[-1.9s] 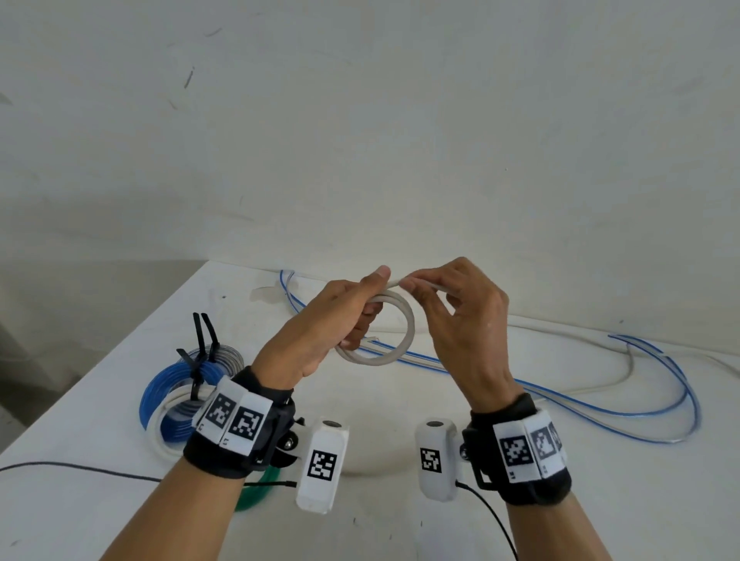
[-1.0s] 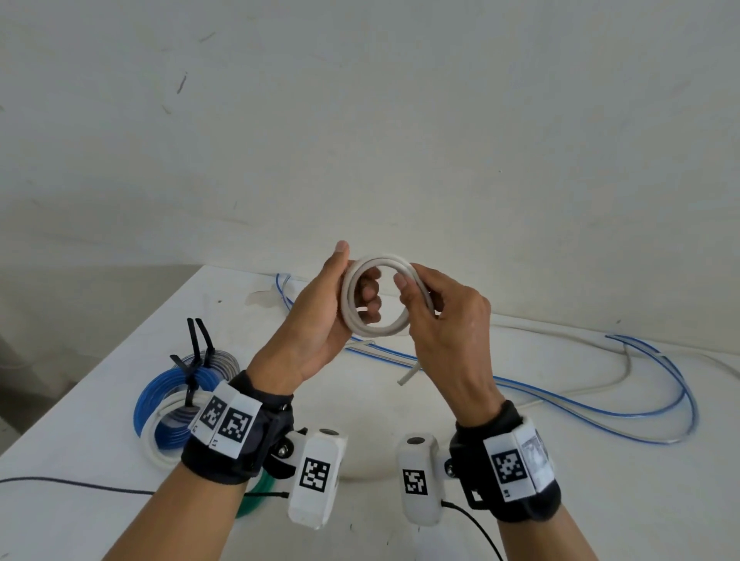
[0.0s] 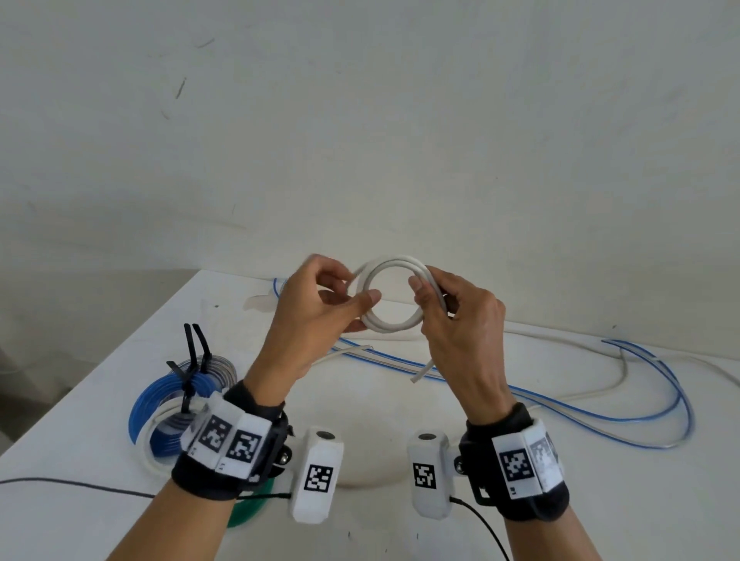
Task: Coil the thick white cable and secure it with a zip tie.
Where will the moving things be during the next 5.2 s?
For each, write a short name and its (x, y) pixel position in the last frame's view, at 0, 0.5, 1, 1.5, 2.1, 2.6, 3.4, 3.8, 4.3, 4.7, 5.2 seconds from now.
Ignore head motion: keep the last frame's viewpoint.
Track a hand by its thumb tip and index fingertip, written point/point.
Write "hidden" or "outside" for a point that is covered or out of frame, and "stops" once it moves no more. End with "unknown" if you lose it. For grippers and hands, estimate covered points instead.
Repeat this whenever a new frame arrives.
thick white cable: (392, 294) (387, 299) (369, 339) (342, 294) (375, 341) (363, 314) (374, 319) (370, 313) (359, 321) (380, 338) (475, 414)
left hand: (373, 291)/(355, 281) (365, 294)/(374, 282) (374, 279)/(381, 304) (312, 236)/(312, 269) (370, 285)/(369, 327) (349, 260)/(336, 298) (369, 269)/(367, 308) (363, 263)/(357, 298) (351, 272)/(345, 304) (373, 278)/(384, 307) (501, 344)/(477, 383)
right hand: (421, 275)/(421, 297) (415, 279)/(415, 302) (384, 310)/(373, 310) (375, 298)/(365, 276) (393, 321)/(382, 290) (389, 284)/(383, 278) (396, 296)/(395, 282) (390, 292)/(384, 268) (371, 308)/(372, 275) (388, 317)/(386, 302) (485, 381)/(509, 375)

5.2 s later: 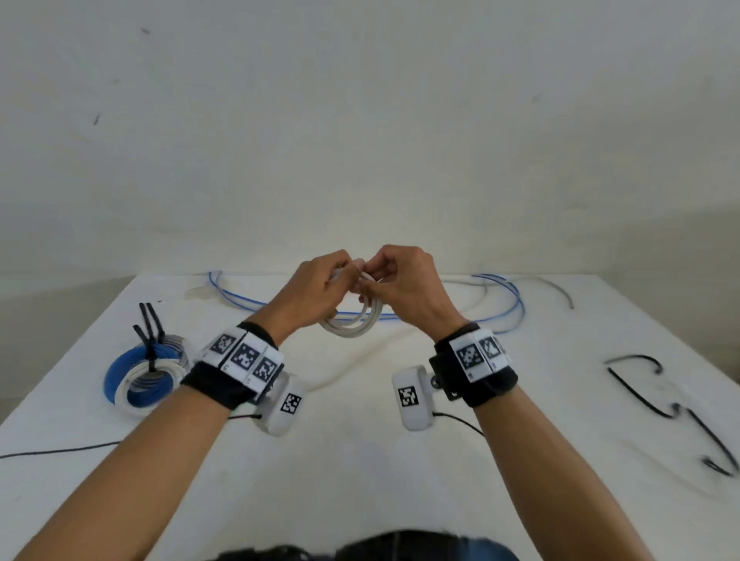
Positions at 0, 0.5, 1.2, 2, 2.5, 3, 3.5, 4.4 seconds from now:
thick white cable: (351, 305) (425, 348) (420, 358) (414, 355) (389, 346) (379, 339) (363, 332) (317, 307)
black zip tie: (642, 398) (642, 398) (590, 400) (493, 369) (419, 351) (436, 362) (407, 316) (315, 285)
left hand: (358, 260)/(350, 286) (434, 302)/(434, 325) (431, 311)/(438, 336) (418, 309)/(416, 330) (391, 304)/(387, 326) (379, 303)/(374, 323) (355, 297)/(363, 311) (306, 277)/(308, 285)
right hand: (354, 284)/(369, 279) (476, 318)/(479, 330) (622, 394)/(615, 394) (512, 366)/(507, 363) (431, 353)/(431, 351) (409, 352)/(432, 331) (391, 274)/(398, 280) (322, 273)/(319, 269)

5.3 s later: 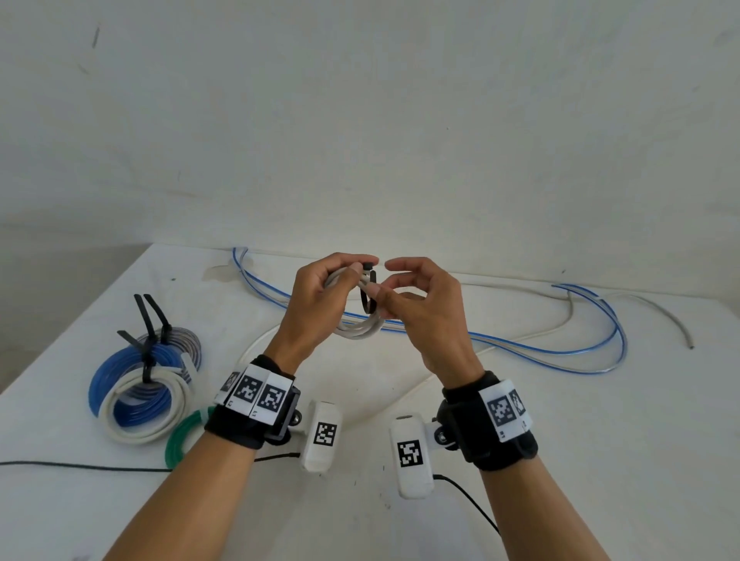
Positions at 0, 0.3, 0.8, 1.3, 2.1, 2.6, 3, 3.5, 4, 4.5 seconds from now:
thick white cable: (356, 307) (359, 305) (367, 302) (368, 307) (363, 298) (379, 309) (405, 343) (403, 347) (409, 350) (404, 353)
black zip tie: (368, 289) (372, 290) (382, 289) (382, 291) (373, 271) (390, 280) (422, 293) stops
left hand: (352, 266)/(372, 261) (357, 267)/(375, 263) (370, 271)/(391, 260) (381, 269)/(378, 269) (362, 259)/(368, 258) (383, 271)/(387, 277) (408, 296)/(413, 306) (409, 298)/(406, 314) (416, 299)/(412, 319) (423, 301)/(409, 322)
right hand: (370, 284)/(388, 269) (373, 286)/(393, 271) (387, 275)/(408, 268) (383, 273)/(407, 267) (379, 273)/(376, 281) (401, 260)/(394, 270) (439, 249)/(433, 254) (434, 258)/(427, 263) (440, 256)/(433, 262) (441, 258)/(432, 263)

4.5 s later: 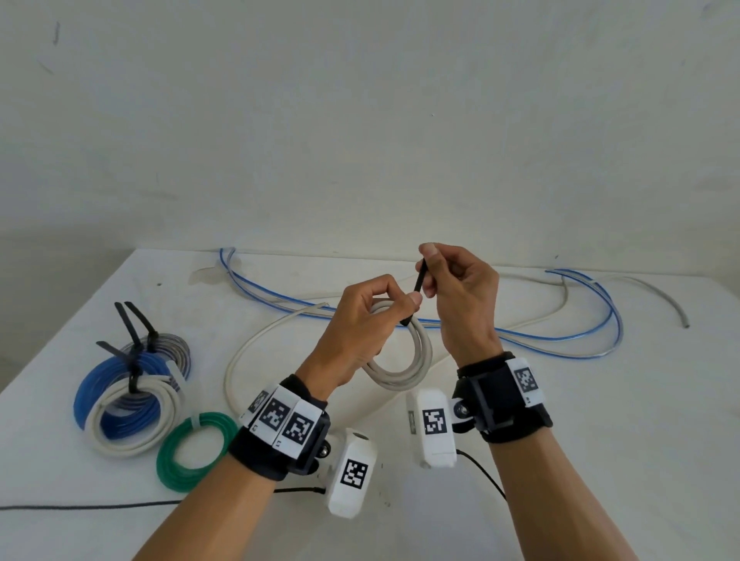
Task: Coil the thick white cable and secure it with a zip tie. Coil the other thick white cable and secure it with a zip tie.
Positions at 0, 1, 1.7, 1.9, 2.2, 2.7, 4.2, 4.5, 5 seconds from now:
thick white cable: (397, 348) (213, 364) outside (57, 461) (153, 426) stops
black zip tie: (417, 289) (213, 292) outside (68, 363) (168, 347) hidden (162, 356) stops
thick white cable: (376, 407) (376, 407) (376, 407) (376, 407) (376, 407) (376, 407) (399, 240) (417, 109) (344, 162)
left hand: (414, 294)/(401, 316) (210, 344)/(229, 331) outside (12, 478)/(29, 455) (122, 440)/(116, 419) (207, 375)/(206, 371) (274, 178)/(304, 205) (282, 191)/(312, 213) (249, 220)/(281, 228)
right hand: (431, 248)/(422, 254) (204, 308)/(221, 282) outside/(37, 442) (80, 424)/(116, 403) (177, 410)/(205, 389) (258, 384)/(274, 366) (487, 319)/(491, 341) (528, 219)/(492, 244) (398, 288)/(389, 305)

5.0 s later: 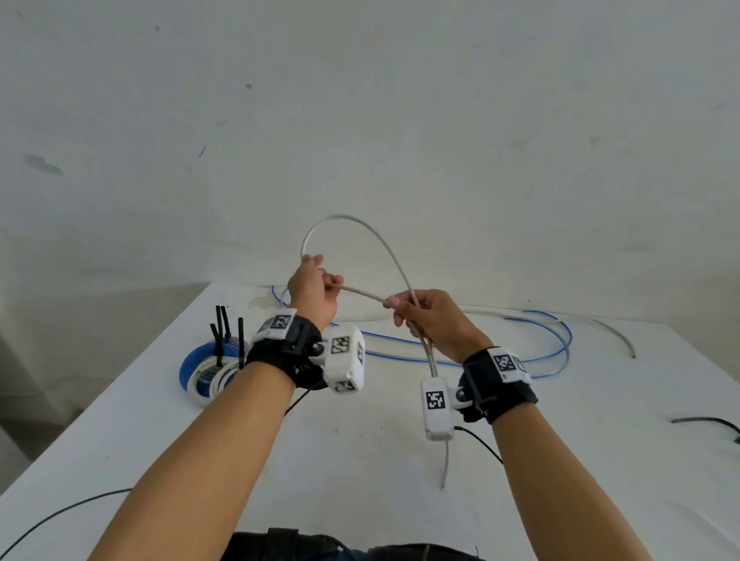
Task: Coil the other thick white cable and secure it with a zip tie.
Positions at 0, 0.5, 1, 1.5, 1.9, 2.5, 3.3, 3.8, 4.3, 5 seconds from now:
thick white cable: (364, 224) (418, 295) (415, 293) (379, 212) (361, 227) (392, 238) (347, 233) (360, 246) (369, 253) (333, 225)
left hand: (307, 256)/(325, 262) (391, 270)/(390, 294) (382, 236)/(372, 251) (366, 219)/(352, 233) (295, 205)/(288, 211) (390, 272)/(383, 291) (304, 246)/(300, 257) (356, 254)/(373, 272) (384, 267)/(368, 289) (300, 240)/(294, 247)
right hand: (392, 295)/(388, 308) (416, 290)/(429, 309) (415, 279)/(459, 245) (370, 267)/(390, 246) (393, 277)/(392, 286) (409, 253)/(410, 268) (381, 280)/(380, 283) (379, 276)/(384, 296) (386, 259)/(393, 278) (387, 275)/(390, 277)

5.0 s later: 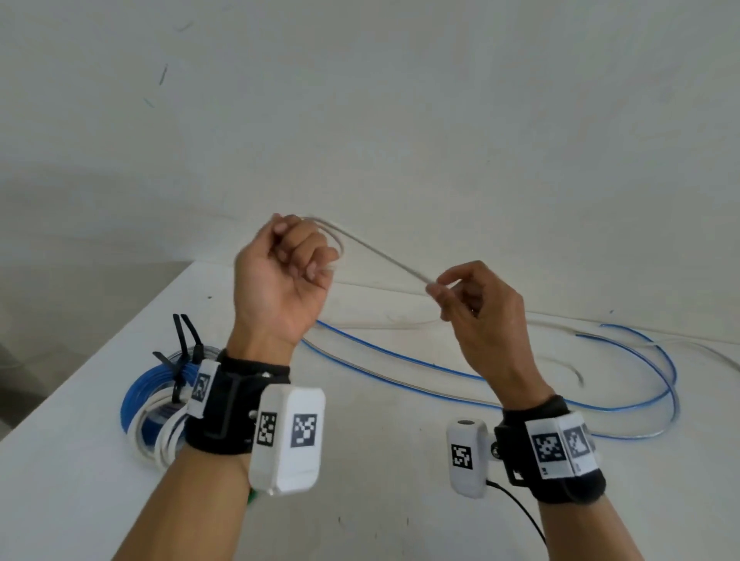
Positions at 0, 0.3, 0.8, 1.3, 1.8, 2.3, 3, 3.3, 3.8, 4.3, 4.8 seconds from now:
thick white cable: (345, 237) (365, 289) (437, 322) (417, 295) (375, 255) (354, 255) (430, 319) (415, 319) (396, 300) (431, 283) (424, 289)
left hand: (296, 224)/(283, 238) (343, 239)/(369, 253) (430, 266)/(413, 308) (419, 253)/(425, 291) (343, 217)/(338, 249) (312, 216)/(322, 242) (421, 260)/(415, 316) (407, 270)/(390, 305) (377, 252)/(391, 256) (392, 246)/(413, 251) (414, 286)/(423, 263)
right hand: (431, 285)/(437, 288) (394, 311)/(406, 323) (451, 262)/(449, 298) (451, 263)/(444, 294) (444, 273)/(437, 256) (384, 315)/(374, 300) (436, 272)/(475, 220) (431, 278)/(429, 281) (414, 282)/(419, 275) (456, 265)/(461, 268) (446, 272)/(451, 268)

